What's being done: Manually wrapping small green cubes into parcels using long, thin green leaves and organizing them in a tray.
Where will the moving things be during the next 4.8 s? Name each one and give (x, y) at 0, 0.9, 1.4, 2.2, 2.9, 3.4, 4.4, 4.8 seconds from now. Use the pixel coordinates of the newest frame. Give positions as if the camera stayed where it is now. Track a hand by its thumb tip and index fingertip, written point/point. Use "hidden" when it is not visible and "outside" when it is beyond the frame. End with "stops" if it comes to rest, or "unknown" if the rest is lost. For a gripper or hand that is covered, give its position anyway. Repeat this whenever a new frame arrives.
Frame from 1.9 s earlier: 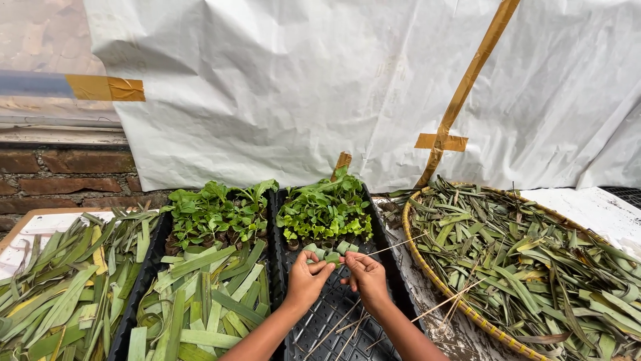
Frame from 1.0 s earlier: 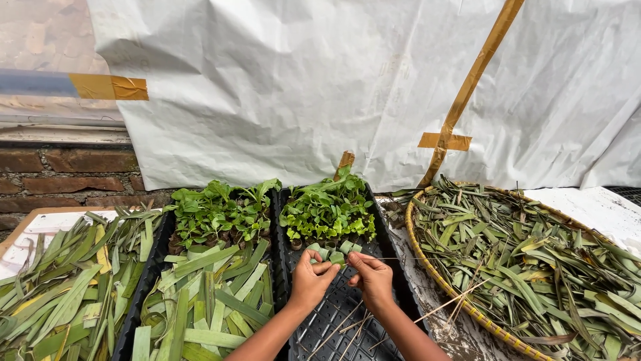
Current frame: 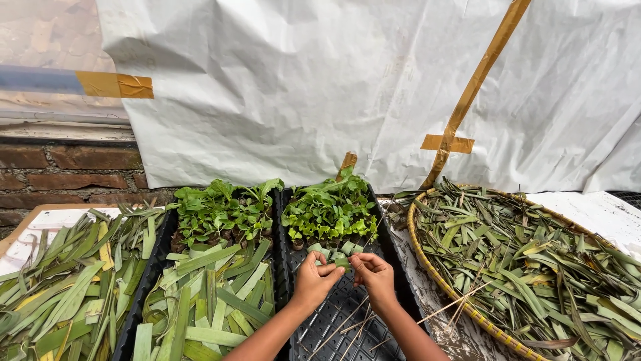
rolled green leaf ring: (340, 262) (343, 266) (340, 259) (338, 257) (336, 256) (336, 256) (305, 270) (305, 270)
green leaf strip: hidden hidden hidden hidden hidden (255, 273) (255, 268) (263, 262)
thin wooden skewer: (372, 236) (371, 243) (376, 248) (371, 246) (384, 243) (396, 265) (383, 260) (357, 293)
left hand: (342, 270)/(325, 265) (343, 272)/(326, 268) (340, 268)/(326, 267) (339, 266)/(323, 266) (338, 265)/(327, 266) (330, 259)/(329, 253) (250, 283)/(250, 264) (265, 271)/(263, 253)
right hand: (352, 260)/(351, 258) (352, 260)/(354, 268) (351, 258)/(350, 263) (347, 261)/(351, 262) (370, 257)/(352, 253) (341, 268)/(343, 256) (341, 258)/(344, 232) (292, 284)/(292, 263)

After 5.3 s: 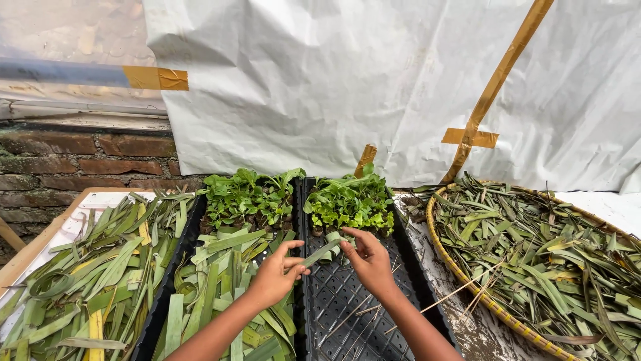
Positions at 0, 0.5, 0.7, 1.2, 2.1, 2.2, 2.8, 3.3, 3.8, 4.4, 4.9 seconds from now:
green leaf strip: (320, 253) (340, 254) (346, 254) (350, 264) (357, 256) (358, 258) (353, 256) (363, 256) (357, 250) (355, 245) (369, 262)
thin wooden skewer: (376, 266) (376, 266) (376, 266) (376, 266) (376, 266) (376, 266) (376, 266) (376, 266) (376, 266) (383, 252) (370, 272)
left hand: (303, 267)/(304, 244) (325, 269)/(329, 243) (336, 269)/(335, 245) (338, 266)/(339, 253) (353, 264)/(354, 247) (353, 266)/(355, 246) (356, 263)/(352, 244) (368, 264)/(361, 248) (358, 260)/(352, 244) (353, 252)/(344, 239) (362, 259)/(363, 255)
right hand: (343, 243)/(342, 230) (357, 247)/(350, 239) (348, 250)/(344, 248) (351, 268)/(348, 267) (354, 262)/(355, 252) (355, 263)/(355, 259) (427, 232)/(404, 232) (431, 235)/(400, 233) (397, 240)/(413, 222) (399, 242)/(393, 245) (368, 260)/(366, 267)

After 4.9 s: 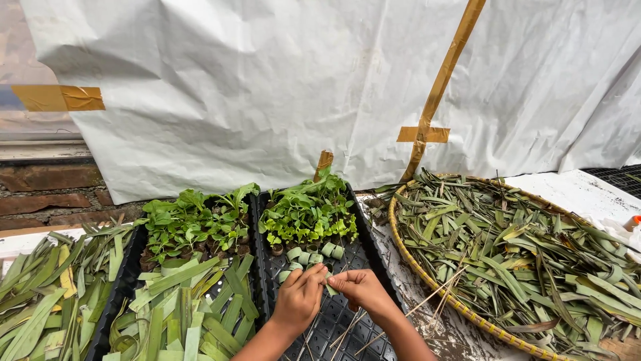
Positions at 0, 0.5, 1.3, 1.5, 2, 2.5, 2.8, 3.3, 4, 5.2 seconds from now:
green leaf strip: (330, 284) (325, 278) (325, 276) (328, 274) (328, 278) (323, 273) (319, 275) (320, 276) (315, 270) (315, 271)
thin wooden skewer: (325, 306) (321, 309) (307, 308) (309, 299) (314, 276) (319, 255) (336, 251) (337, 253) (354, 264) (365, 280)
left hand: (323, 280)/(324, 275) (319, 282)/(320, 271) (317, 277)/(311, 265) (316, 276)/(310, 264) (320, 276)/(317, 266) (322, 277)/(313, 260) (323, 276)/(316, 261) (316, 274)/(306, 257) (315, 272)/(291, 248) (316, 273)/(298, 249)
right hand: (329, 280)/(328, 287) (321, 284)/(325, 287) (325, 279)/(328, 285) (329, 277)/(333, 283) (330, 279)/(330, 284) (323, 280)/(323, 284) (318, 283)/(322, 290) (318, 282)/(320, 283) (350, 263)/(335, 262) (324, 277)/(329, 277)

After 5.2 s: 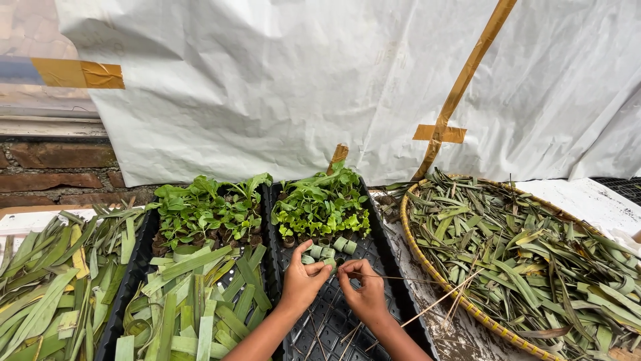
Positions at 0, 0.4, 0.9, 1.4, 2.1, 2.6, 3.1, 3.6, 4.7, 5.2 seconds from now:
thin wooden skewer: (383, 277) (381, 282) (379, 287) (380, 290) (379, 289) (381, 291) (380, 292) (378, 296) (385, 261) (384, 264)
left hand: (331, 267)/(312, 242) (334, 272)/(322, 245) (334, 273)/(325, 249) (333, 269)/(328, 255) (332, 268)/(324, 252) (332, 270)/(325, 258) (332, 273)/(326, 258) (331, 272)/(328, 250) (333, 270)/(325, 246) (327, 263)/(314, 244)

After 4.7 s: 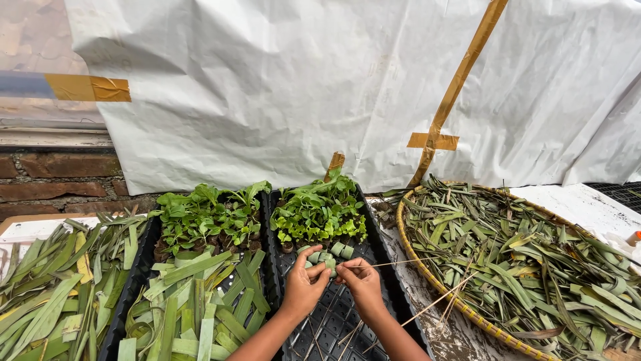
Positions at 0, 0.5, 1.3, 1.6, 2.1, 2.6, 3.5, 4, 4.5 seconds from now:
left hand: (331, 272)/(324, 249) (326, 266)/(313, 248) (324, 263)/(314, 254) (322, 264)/(310, 251) (324, 267)/(309, 249) (327, 269)/(317, 253) (329, 270)/(320, 257) (327, 270)/(319, 260) (325, 272)/(312, 265)

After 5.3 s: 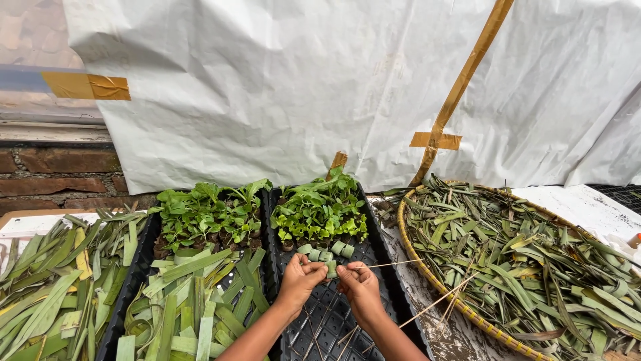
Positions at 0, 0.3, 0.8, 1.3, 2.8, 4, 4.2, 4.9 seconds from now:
thin wooden skewer: (381, 265) (379, 266) (382, 262) (378, 268) (381, 264) (378, 258) (368, 256) (372, 263)

